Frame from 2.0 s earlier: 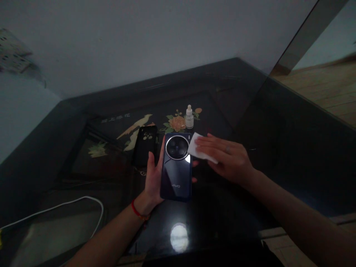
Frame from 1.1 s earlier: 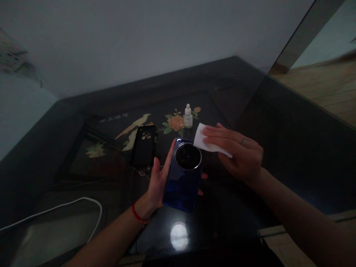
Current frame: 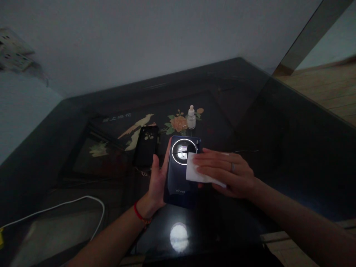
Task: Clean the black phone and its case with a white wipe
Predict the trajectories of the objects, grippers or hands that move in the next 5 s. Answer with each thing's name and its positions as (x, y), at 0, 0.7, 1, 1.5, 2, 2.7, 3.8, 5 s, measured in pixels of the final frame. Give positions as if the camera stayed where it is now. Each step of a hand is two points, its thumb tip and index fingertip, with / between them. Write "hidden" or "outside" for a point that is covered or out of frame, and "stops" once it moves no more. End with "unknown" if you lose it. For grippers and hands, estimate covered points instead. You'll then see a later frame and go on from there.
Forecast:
dark blue-black smartphone: (181, 172) (183, 168) (184, 166) (185, 166) (187, 162) (178, 166) (181, 169) (180, 175)
white wipe: (199, 169) (171, 202) (174, 176) (169, 193) (171, 167) (189, 173) (173, 211) (201, 142)
left hand: (157, 153)/(171, 142) (155, 151)/(175, 143) (159, 152)/(178, 145) (159, 152)/(176, 144) (165, 155)/(175, 146) (158, 155)/(165, 143) (163, 154)/(182, 146) (164, 155)/(172, 142)
right hand: (209, 182)/(195, 172) (178, 211)/(170, 204) (181, 189)/(169, 180) (177, 207)/(165, 198) (182, 183)/(167, 167) (195, 184)/(185, 176) (183, 218)/(173, 213) (209, 155)/(196, 145)

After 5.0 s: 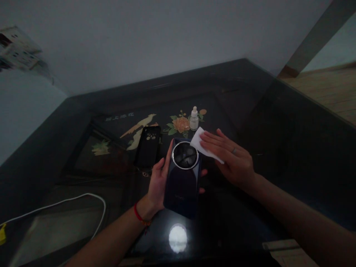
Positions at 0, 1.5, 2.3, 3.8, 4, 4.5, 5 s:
dark blue-black smartphone: (182, 177) (186, 169) (181, 172) (193, 184) (191, 186) (183, 173) (180, 171)
white wipe: (205, 145) (185, 185) (194, 177) (217, 148) (196, 155) (194, 189) (189, 183)
left hand: (166, 156)/(174, 144) (164, 156)/(179, 147) (163, 155)/(172, 144) (174, 161)/(186, 148) (175, 161)/(186, 152) (164, 156)/(174, 147) (161, 155)/(171, 146)
right hand: (213, 157)/(200, 147) (194, 194)/(181, 189) (200, 185)/(187, 180) (227, 149)/(209, 142) (208, 161)/(192, 153) (202, 194)/(189, 188) (198, 188)/(185, 183)

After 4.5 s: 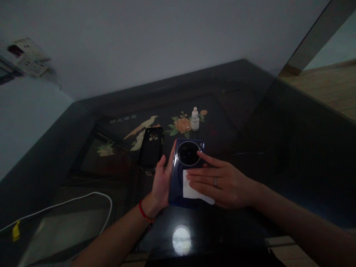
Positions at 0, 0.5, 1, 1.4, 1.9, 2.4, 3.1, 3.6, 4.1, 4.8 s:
dark blue-black smartphone: (185, 171) (182, 169) (182, 171) (192, 185) (181, 171) (187, 177) (187, 170) (189, 185) (174, 169) (169, 158)
white wipe: (195, 185) (190, 181) (199, 171) (198, 154) (200, 182) (201, 155) (190, 180) (192, 176) (192, 182) (203, 142)
left hand: (166, 155)/(176, 147) (163, 155)/(173, 146) (165, 154)/(172, 144) (175, 160)/(188, 149) (163, 154)/(169, 144) (170, 157)/(175, 143) (169, 157)/(176, 144) (176, 160)/(187, 147) (161, 151)/(177, 141) (159, 143)/(175, 141)
right hand: (202, 189)/(190, 185) (199, 185)/(187, 180) (211, 178)/(193, 169) (210, 161)/(194, 153) (215, 184)/(195, 177) (211, 163)/(197, 151) (200, 182)/(187, 177) (204, 180)/(187, 172) (206, 193)/(187, 185) (214, 146)/(198, 140)

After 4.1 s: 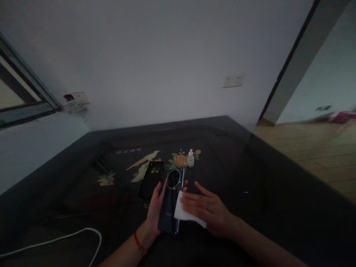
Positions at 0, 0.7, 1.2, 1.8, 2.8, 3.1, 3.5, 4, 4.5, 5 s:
dark blue-black smartphone: (172, 200) (169, 190) (177, 182) (184, 195) (188, 182) (186, 185) (187, 185) (185, 184) (179, 181) (173, 178)
white wipe: (187, 208) (197, 178) (207, 179) stops
black phone case with charm strap: (151, 180) (151, 180) (151, 180) (152, 181) (171, 180) (172, 184) (177, 186) (180, 186) (177, 182) (171, 179)
left hand: (163, 183)/(177, 175) (162, 175)/(175, 175) (175, 169)/(167, 160) (149, 174)/(148, 168) (179, 186)/(178, 175) (179, 186)/(180, 177) (181, 188)/(183, 179) (183, 190)/(182, 179) (180, 186)/(179, 178) (173, 182)/(174, 176)
right hand: (196, 217)/(183, 210) (205, 182)/(193, 176) (185, 187)/(182, 185) (192, 184)/(187, 185) (192, 183)/(192, 185) (191, 185)/(190, 186) (192, 184)/(191, 187) (192, 185)/(191, 172) (186, 190)/(184, 172) (183, 200)/(180, 199)

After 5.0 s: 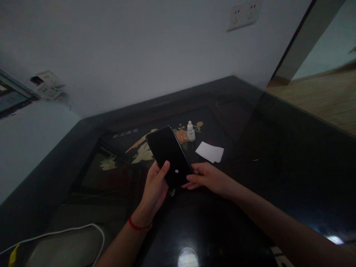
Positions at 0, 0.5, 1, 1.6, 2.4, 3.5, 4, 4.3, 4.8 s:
dark blue-black smartphone: (170, 156) (172, 156) (194, 174) (194, 174) (199, 184) (178, 153) stops
white wipe: (210, 152) (210, 152) (210, 152) (210, 152) (210, 152) (210, 152) (210, 152) (210, 152) (201, 150)
black phone case with charm strap: (170, 156) (172, 156) (194, 174) (194, 174) (199, 184) (178, 153) stops
left hand: (169, 161)/(170, 154) (170, 160)/(167, 150) (190, 175)/(191, 160) (191, 177)/(192, 164) (195, 187)/(199, 169) (175, 152)/(172, 147) (174, 151)/(170, 147) (174, 151)/(168, 146) (167, 150)/(166, 141)
right hand: (183, 179)/(181, 177) (183, 177)/(183, 178) (204, 143)/(194, 143) (202, 148)/(195, 146) (200, 158)/(193, 153) (182, 159)/(183, 153) (181, 157)/(183, 152) (185, 154)/(186, 149) (208, 164)/(200, 155)

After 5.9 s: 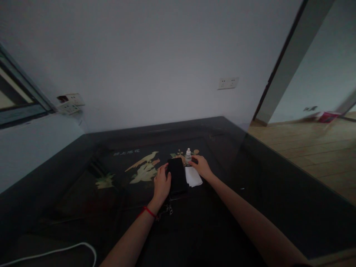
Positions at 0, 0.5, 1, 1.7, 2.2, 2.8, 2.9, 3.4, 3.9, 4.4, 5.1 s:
dark blue-black smartphone: (177, 176) (177, 176) (177, 176) (177, 176) (177, 175) (177, 174) (177, 175) (177, 175) (177, 175) (175, 169) (192, 186)
black phone case with charm strap: (177, 176) (177, 176) (177, 176) (177, 176) (177, 175) (177, 174) (177, 175) (177, 175) (177, 175) (175, 169) (192, 186)
right hand: (189, 161)/(190, 156) (193, 175)/(193, 170) (207, 162)/(208, 159) (187, 164)/(187, 161) (184, 170)/(184, 167) (183, 171)/(183, 167) (183, 172)/(183, 168) (183, 172)/(183, 167) (183, 171)/(183, 168) (184, 173)/(182, 165) (203, 183)/(198, 178)

